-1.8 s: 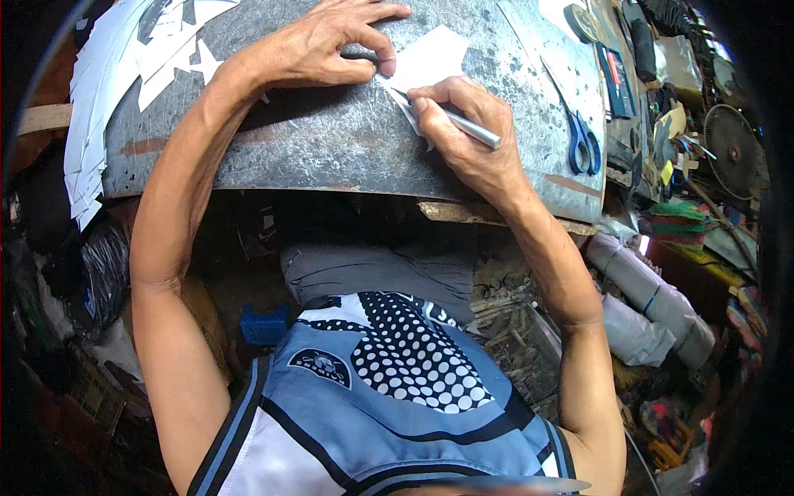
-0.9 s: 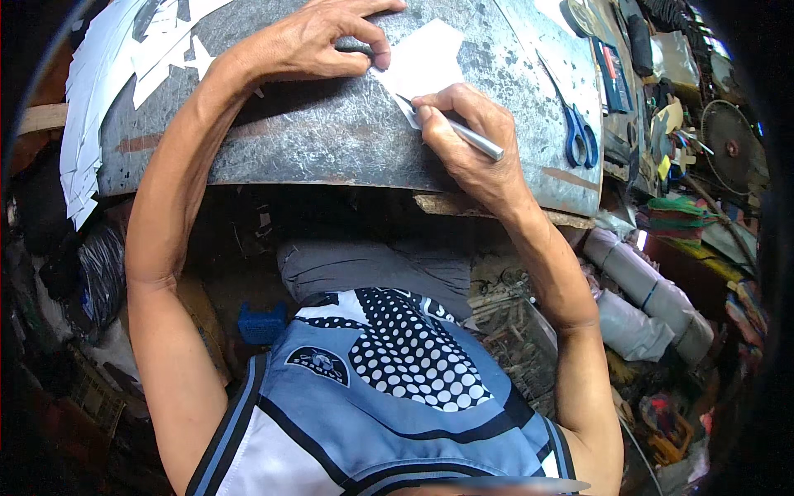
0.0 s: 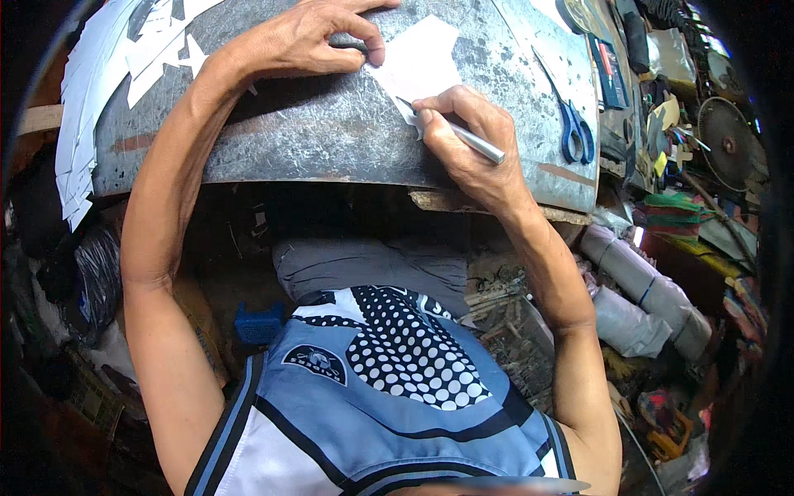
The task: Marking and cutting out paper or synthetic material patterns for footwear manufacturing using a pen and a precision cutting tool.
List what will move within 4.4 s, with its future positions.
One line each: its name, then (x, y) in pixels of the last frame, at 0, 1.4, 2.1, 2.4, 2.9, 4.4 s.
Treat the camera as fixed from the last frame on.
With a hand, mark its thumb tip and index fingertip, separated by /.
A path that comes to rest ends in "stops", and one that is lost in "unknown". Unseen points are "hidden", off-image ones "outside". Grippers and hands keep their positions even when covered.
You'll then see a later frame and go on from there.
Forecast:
silver craft knife: (455, 130) (475, 205) (434, 168) (437, 170) (433, 156) (478, 128)
white paper pattern with handwriting: (407, 82) (407, 82) (407, 82) (407, 82) (419, 69) (429, 89)
thin white paper trimmings: hidden hidden hidden hidden (380, 50) (239, 250)
right hand: (425, 121)/(426, 113) (456, 182)/(459, 166) (419, 148)/(425, 135) (420, 152)/(428, 144) (419, 138)/(419, 118) (454, 117)/(455, 93)

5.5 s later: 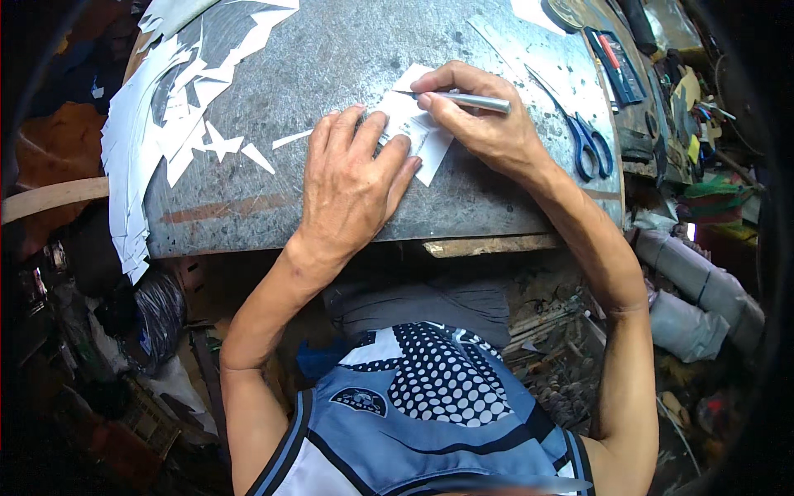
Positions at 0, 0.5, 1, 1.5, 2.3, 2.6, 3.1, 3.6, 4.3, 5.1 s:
silver craft knife: (457, 99) (450, 93) (448, 92) (447, 92) (449, 95) (450, 97) (453, 97) (473, 88) (450, 108) (447, 114)

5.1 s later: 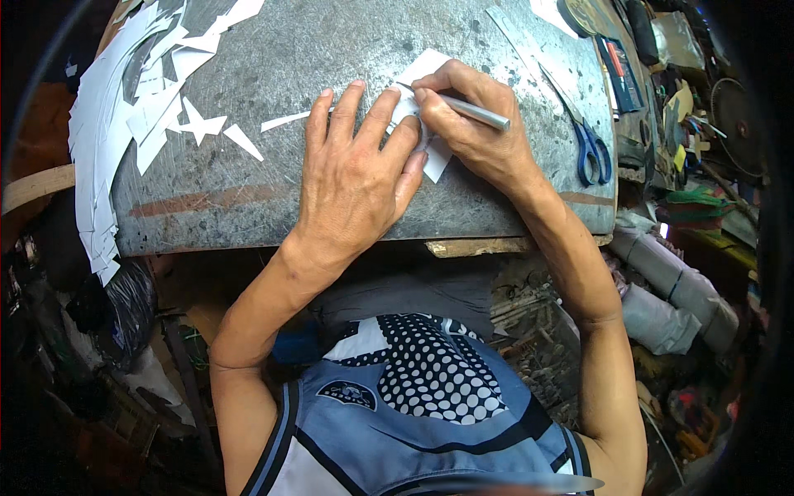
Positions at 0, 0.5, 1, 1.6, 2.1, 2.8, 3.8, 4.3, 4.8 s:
silver craft knife: (457, 105) (459, 109) (464, 113) (471, 120) (477, 125) (488, 136) (540, 170) (511, 135) (486, 110)
left hand: (415, 158)/(411, 121) (416, 158)/(411, 123) (414, 157)/(413, 121) (413, 157)/(414, 120) (414, 156)/(411, 123) (412, 156)/(410, 123) (410, 153)/(410, 120) (401, 140)/(399, 109) (414, 46)/(412, 4)
right hand: (422, 98)/(420, 92) (427, 102)/(425, 95) (431, 105)/(434, 102) (437, 112)/(440, 107) (444, 118)/(449, 114) (454, 128)/(460, 122) (514, 163)/(511, 149) (489, 125)/(477, 99) (467, 101)/(460, 79)

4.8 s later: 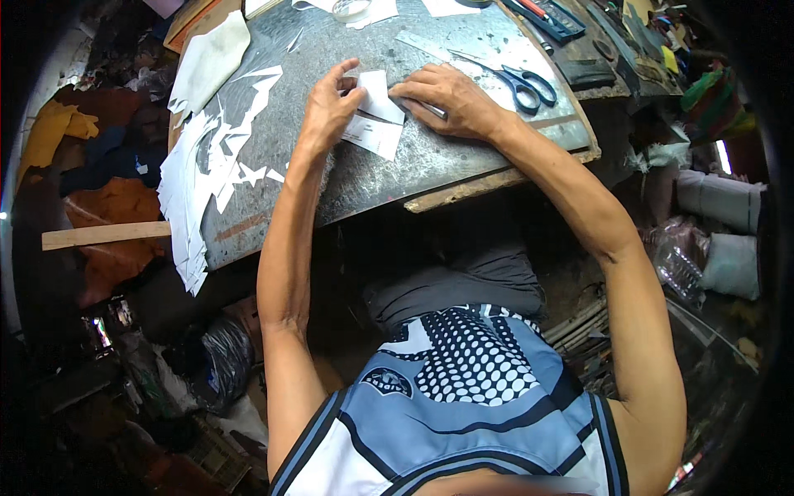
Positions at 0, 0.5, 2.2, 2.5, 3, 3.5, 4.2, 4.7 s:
silver craft knife: (426, 105) (425, 93) (470, 156) (478, 150) (466, 113) (415, 117) (413, 121) (411, 124)
broad white paper offcut: (378, 97) (228, 164) (226, 185) stops
left hand: (363, 89)/(354, 63) (219, 160)/(211, 149) (356, 149)/(354, 144) (368, 163)/(362, 153) (379, 168)/(372, 152) (398, 178)/(384, 155) (366, 138)/(367, 112) (372, 141)/(375, 115)
right hand: (408, 106)/(395, 94) (414, 94)/(400, 79) (447, 147)/(443, 133) (456, 141)/(453, 126) (436, 114)/(430, 102) (389, 125)/(391, 120) stops

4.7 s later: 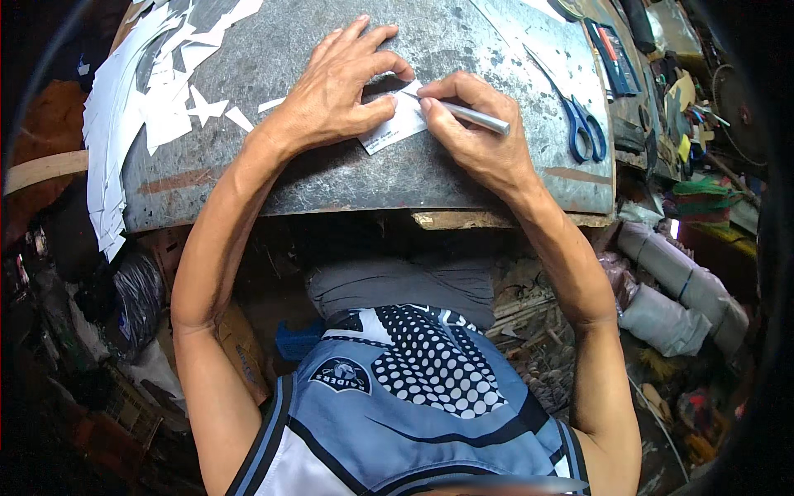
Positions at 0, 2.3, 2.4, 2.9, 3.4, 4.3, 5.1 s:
silver craft knife: (459, 112) (458, 120) (458, 120) (464, 126) (469, 132) (480, 150) (495, 143)
right hand: (428, 108)/(427, 97) (428, 115)/(431, 108) (429, 116)/(432, 110) (436, 123)/(439, 116) (440, 126)/(443, 119) (451, 141)/(457, 138) (462, 137)/(466, 133)

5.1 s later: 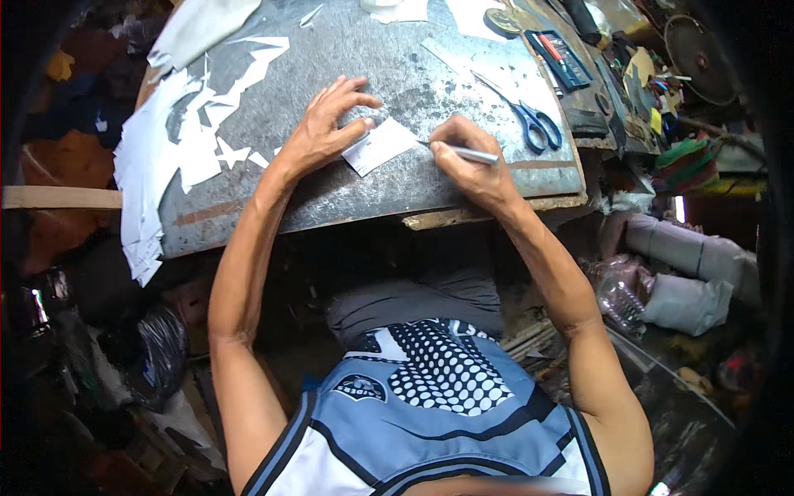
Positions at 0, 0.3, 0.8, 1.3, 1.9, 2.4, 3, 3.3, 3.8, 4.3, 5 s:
silver craft knife: (460, 151) (427, 191) (412, 185) (471, 154) (443, 110) (440, 115) hidden hidden hidden hidden hidden
white paper pattern with handwriting: (378, 146) (378, 146) (386, 137) (344, 104) (374, 118) (341, 114) (373, 82) (408, 52) (404, 37) (425, 15) (408, 3)
narrow triangular paper sliver: hidden hidden hidden (362, 94) hidden hidden (407, 136) stops
left hand: (367, 128)/(372, 110) (348, 165)/(343, 130) (357, 147)/(356, 118) (324, 115)/(336, 116) (343, 134)/(340, 123) (320, 127)/(331, 127) (344, 99)/(347, 85) (386, 52)/(385, 42) (393, 18)/(388, 10) (413, 1)/outside (385, 7)/(374, 4)
right hand: (433, 151)/(436, 149) (416, 187)/(413, 174) (393, 180)/(392, 164) (454, 134)/(445, 114) (414, 102)/(410, 89) (410, 104)/(398, 115) (439, 121)/(440, 81) (459, 79)/(464, 57) (480, 62)/(480, 47) (446, 23)/(451, 16) (426, 3)/(424, 4)

